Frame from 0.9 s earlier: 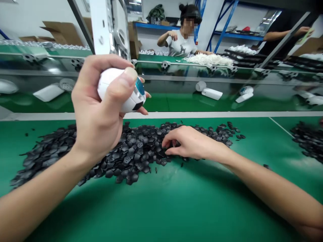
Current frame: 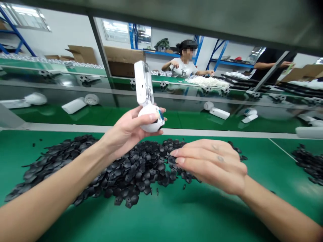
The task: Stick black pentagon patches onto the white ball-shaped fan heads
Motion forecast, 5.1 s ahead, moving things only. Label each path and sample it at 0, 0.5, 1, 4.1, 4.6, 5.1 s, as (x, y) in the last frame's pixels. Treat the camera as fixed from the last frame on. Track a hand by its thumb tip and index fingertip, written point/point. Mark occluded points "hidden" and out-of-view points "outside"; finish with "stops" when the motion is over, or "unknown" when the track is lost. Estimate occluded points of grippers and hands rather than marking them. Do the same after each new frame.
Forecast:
white ball-head handheld fan: (147, 99) (169, 109) (171, 117) (21, 32) (100, 72) (82, 62)
black pentagon patch: (172, 159) (181, 131) hidden hidden hidden hidden
left hand: (163, 115)/(162, 111) (180, 146)/(172, 123) (180, 137)/(170, 131) (88, 57)/(104, 57) (128, 83)/(134, 84) (130, 82)/(126, 87)
right hand: (181, 161)/(173, 171) (178, 133)/(184, 135) (167, 141)/(174, 145) unknown

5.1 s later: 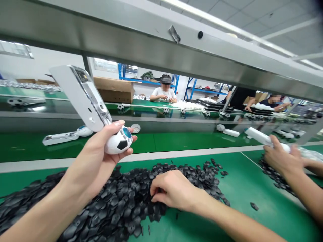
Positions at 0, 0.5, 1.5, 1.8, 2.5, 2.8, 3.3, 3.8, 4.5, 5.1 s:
white ball-head handheld fan: (93, 111) (102, 119) (143, 123) (168, 183) (177, 205) (179, 207) (171, 214) (170, 218) (128, 160) (122, 133)
black pentagon patch: hidden (164, 165) (169, 161) (171, 159) (162, 174) (163, 178) (163, 181) (163, 184) hidden hidden
left hand: (129, 122)/(124, 124) (121, 126)/(126, 126) (152, 144)/(144, 140) (152, 160)/(153, 148) (156, 169)/(168, 161) (150, 171)/(173, 158) (146, 179)/(175, 175) (156, 180)/(181, 166) (147, 152)/(139, 140) (113, 135)/(108, 134)
right hand: (153, 202)/(152, 198) (166, 166)/(167, 169) (169, 173)/(162, 178) (169, 162)/(167, 160) (157, 181)/(168, 170) (155, 190)/(170, 174) (159, 209)/(175, 173) (154, 192)/(167, 179) (182, 147)/(186, 154) (205, 129)/(205, 136)

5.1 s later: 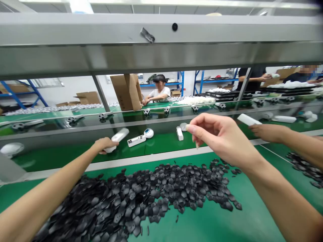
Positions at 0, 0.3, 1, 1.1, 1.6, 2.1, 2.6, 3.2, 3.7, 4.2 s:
white ball-head handheld fan: (116, 140) (136, 143) stops
white ball-head handheld fan: (140, 138) (140, 138) (143, 136) (138, 143) (122, 145) (136, 162) (150, 194) (150, 195) (152, 197) (152, 193)
black pentagon patch: hidden hidden hidden hidden (166, 202) (164, 208) (164, 157) (156, 162) (154, 175) (153, 178)
left hand: (120, 141)/(116, 140) (139, 137)/(137, 133) (155, 132)/(152, 135) (143, 122)/(148, 136) (116, 121)/(128, 134) (132, 132)/(137, 143) (154, 159)/(151, 159) (154, 155)/(155, 166) (158, 158)/(156, 169) (169, 178)/(158, 170)
right hand: (184, 128)/(189, 135) (183, 127)/(188, 135) (168, 184)/(168, 186) (170, 194)/(168, 195) (168, 208)/(168, 204) (145, 204)/(151, 192) (165, 158)/(162, 160) (156, 165)/(161, 165) (144, 178)/(161, 178) (146, 185)/(159, 184)

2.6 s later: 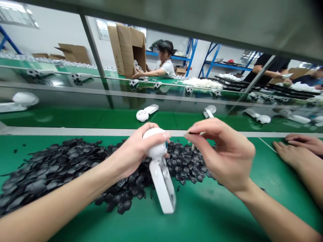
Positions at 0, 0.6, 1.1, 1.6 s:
black pentagon patch: (188, 133) (177, 137) (172, 151) (176, 155)
left hand: (172, 133)/(162, 133) (174, 130)/(166, 142) (179, 134)/(167, 145) (188, 157)/(170, 146)
right hand: (188, 135)/(186, 136) (177, 140)/(183, 142) (163, 153)/(178, 155) (176, 164)/(177, 161)

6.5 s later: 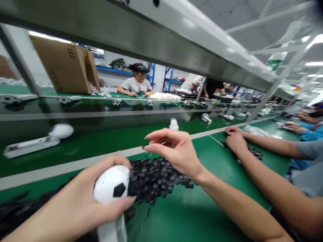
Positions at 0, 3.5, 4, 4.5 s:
white ball-head handheld fan: (112, 202) (119, 192) (124, 192) (122, 171)
right hand: (143, 149)/(145, 141) (109, 238)/(112, 183) (117, 220)/(111, 170) (132, 206)/(130, 150)

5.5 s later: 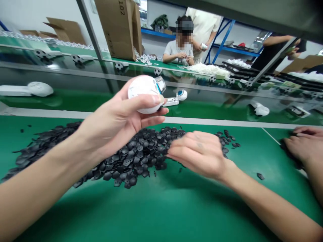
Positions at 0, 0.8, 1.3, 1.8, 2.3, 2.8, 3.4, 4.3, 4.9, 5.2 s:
white ball-head handheld fan: (146, 93) (159, 106) (164, 116) (161, 116) (159, 118) (164, 116) (167, 120) (163, 122) (166, 129) (166, 129)
black pentagon patch: (168, 159) (174, 133) (179, 130) (181, 121) (182, 121) (184, 121) (177, 129) hidden hidden hidden
left hand: (163, 96)/(157, 87) (162, 97)/(168, 102) (165, 104)/(171, 106) (159, 105)/(164, 104) (155, 107)/(161, 105) (164, 107)/(170, 105) (171, 107)/(177, 110) (189, 130)/(170, 116) (183, 142)/(176, 122) (186, 139)/(177, 122)
right hand: (170, 153)/(170, 156) (175, 136)/(174, 135) (177, 130)/(179, 129) (177, 124)/(177, 122) (174, 127)/(170, 125) (182, 120)/(187, 124) (177, 128)/(179, 132) (179, 137)/(170, 145) (173, 163)/(164, 107) (178, 160)/(164, 109)

